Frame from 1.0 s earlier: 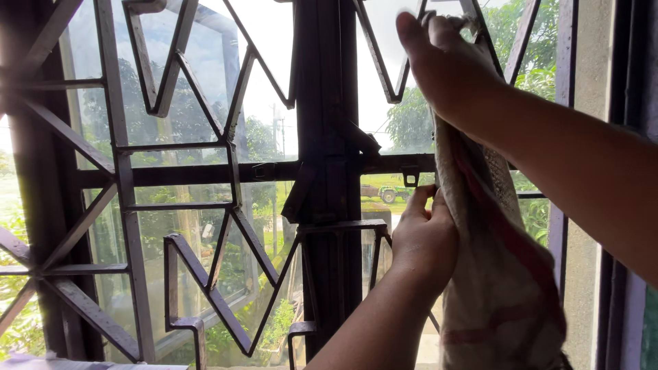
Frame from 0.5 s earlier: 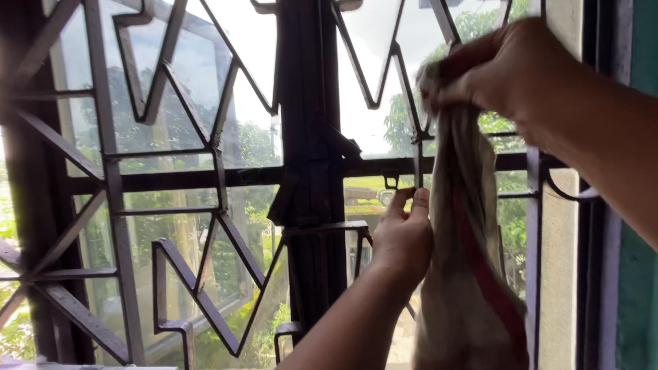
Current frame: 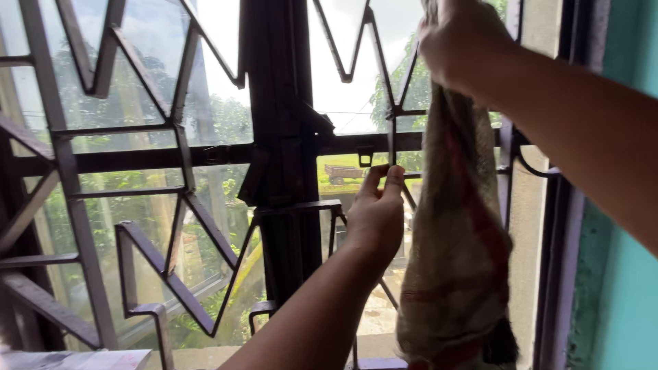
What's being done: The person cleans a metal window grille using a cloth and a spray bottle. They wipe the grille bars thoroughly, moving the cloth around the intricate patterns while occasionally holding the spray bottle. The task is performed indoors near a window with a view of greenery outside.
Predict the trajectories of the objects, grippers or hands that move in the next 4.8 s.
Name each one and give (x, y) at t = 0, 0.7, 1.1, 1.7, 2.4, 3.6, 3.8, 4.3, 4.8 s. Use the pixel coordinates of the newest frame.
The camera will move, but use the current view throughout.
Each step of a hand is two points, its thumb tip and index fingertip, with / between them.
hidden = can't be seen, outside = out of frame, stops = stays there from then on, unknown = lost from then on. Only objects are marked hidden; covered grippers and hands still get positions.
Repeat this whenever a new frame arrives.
beige cloth with red stripes: (455, 211) (443, 244) (467, 263) (461, 270) (474, 259) (496, 303) (507, 311) (534, 307) (485, 309)
left hand: (398, 169)/(397, 172) (402, 176)/(399, 177) (402, 175)/(403, 177) (401, 177)/(401, 181) (400, 173)/(401, 176) (385, 183)/(407, 193) (389, 188)/(407, 195) stops
right hand: (427, 38)/(443, 13) (418, 99)/(424, 71) (459, 144)/(430, 103) (457, 145)/(421, 110) (459, 130)/(408, 106) (445, 199)/(409, 174) (454, 202)/(413, 180) (487, 212)/(456, 175) (446, 223)/(419, 182)

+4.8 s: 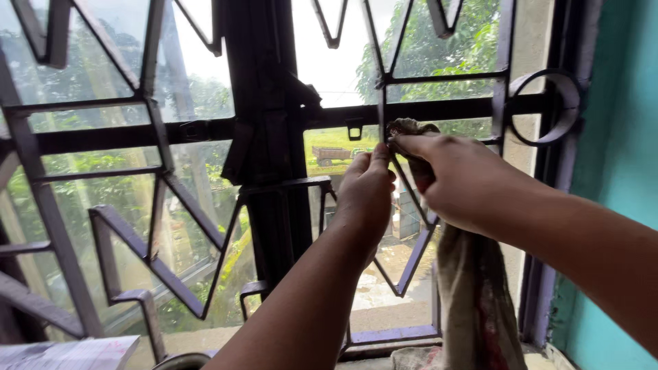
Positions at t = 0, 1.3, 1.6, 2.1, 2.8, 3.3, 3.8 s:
beige cloth with red stripes: (475, 272) (490, 273) (523, 272) (467, 275) (485, 281) (483, 278) (508, 272)
left hand: (378, 147)/(397, 162) (379, 147)/(397, 164) (379, 148)/(396, 166) (377, 148)/(395, 164) (379, 149)/(398, 165) (378, 148)/(395, 163) (385, 162)/(391, 162)
right hand: (437, 187)/(407, 145) (437, 192)/(421, 144) (477, 194)/(451, 140) (425, 193)/(399, 143) (424, 197)/(400, 141) (425, 193)/(400, 143) (459, 187)/(439, 137)

